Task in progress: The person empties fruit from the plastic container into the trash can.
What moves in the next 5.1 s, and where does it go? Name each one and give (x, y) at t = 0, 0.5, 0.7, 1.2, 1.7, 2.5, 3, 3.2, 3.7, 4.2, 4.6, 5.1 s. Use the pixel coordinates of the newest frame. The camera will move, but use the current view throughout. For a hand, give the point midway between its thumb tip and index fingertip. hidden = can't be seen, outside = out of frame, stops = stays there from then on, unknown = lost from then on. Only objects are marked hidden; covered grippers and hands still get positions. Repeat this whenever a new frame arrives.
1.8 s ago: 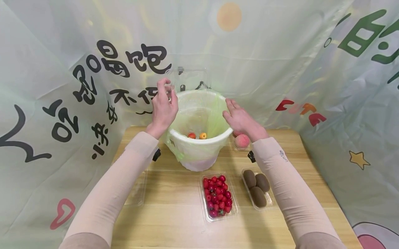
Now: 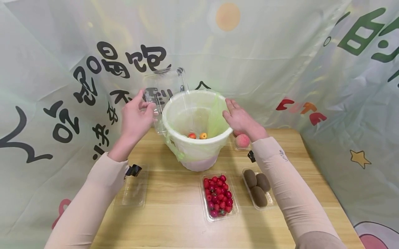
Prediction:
clear plastic fruit container: (168, 98) (161, 121) (160, 129) (162, 154) (165, 171) (168, 191) (174, 197) stops
left hand: (152, 94) (144, 113) (143, 121) (149, 143) (152, 160) (159, 183) (163, 188) (164, 189) (163, 193) (161, 188) (152, 151) (164, 105)

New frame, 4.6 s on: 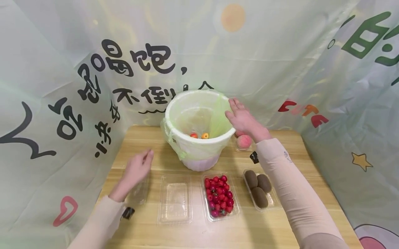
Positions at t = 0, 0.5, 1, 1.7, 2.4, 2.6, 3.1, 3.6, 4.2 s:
left hand: (155, 150) (168, 104) (179, 99) stops
right hand: (232, 104) (238, 103) (245, 122) (240, 162) (234, 191) (235, 192) (236, 193) (235, 194) (239, 193)

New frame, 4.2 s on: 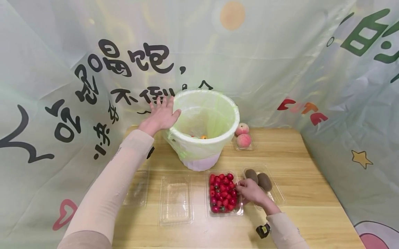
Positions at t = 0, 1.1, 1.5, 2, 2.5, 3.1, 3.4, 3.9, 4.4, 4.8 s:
clear plastic berry container: (224, 194) (245, 172) (255, 159) (262, 138) (250, 122) (230, 102) (223, 97) (212, 97) (211, 92) (210, 91)
bunch of small red fruits: (223, 192) (243, 170) (253, 158) (260, 137) (248, 121) (229, 102) (222, 97) (211, 98) (210, 94) (209, 91)
right hand: (240, 192) (261, 168) (273, 156) (283, 135) (268, 119) (249, 102) (241, 97) (229, 97) (228, 91) (227, 88)

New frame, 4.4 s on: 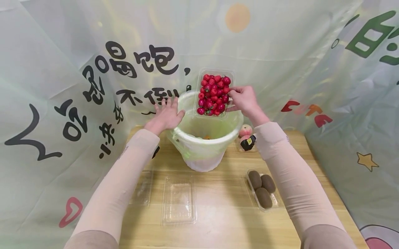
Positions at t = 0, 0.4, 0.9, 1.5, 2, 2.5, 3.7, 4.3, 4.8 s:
clear plastic berry container: (215, 93) (214, 92) (214, 91) (212, 91) (213, 90) (214, 89) (216, 84) stops
right hand: (232, 92) (231, 89) (232, 87) (231, 85) (232, 84) (233, 83) (234, 80) stops

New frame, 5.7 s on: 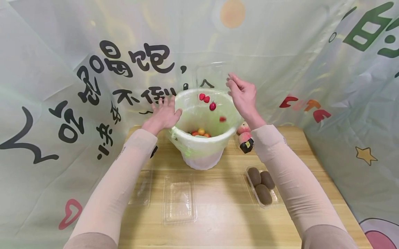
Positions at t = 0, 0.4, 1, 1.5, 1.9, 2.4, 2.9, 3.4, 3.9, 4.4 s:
clear plastic berry container: (214, 83) (215, 83) (214, 83) (214, 85) (214, 85) (217, 84) (227, 74) (250, 73) (266, 94) (267, 126)
right hand: (233, 76) (233, 75) (232, 74) (232, 74) (232, 74) (235, 74) (243, 73) (267, 76) (287, 91) (286, 123)

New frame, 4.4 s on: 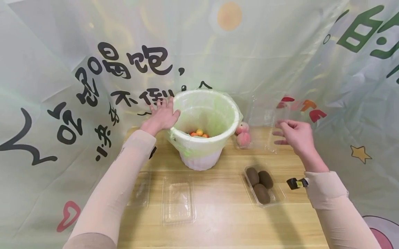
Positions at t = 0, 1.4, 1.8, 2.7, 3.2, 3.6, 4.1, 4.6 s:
clear plastic berry container: (264, 126) (228, 189) (225, 199) stops
right hand: (282, 123) (243, 185) (242, 194) (237, 194) (244, 185) (268, 168) (284, 172) (281, 179)

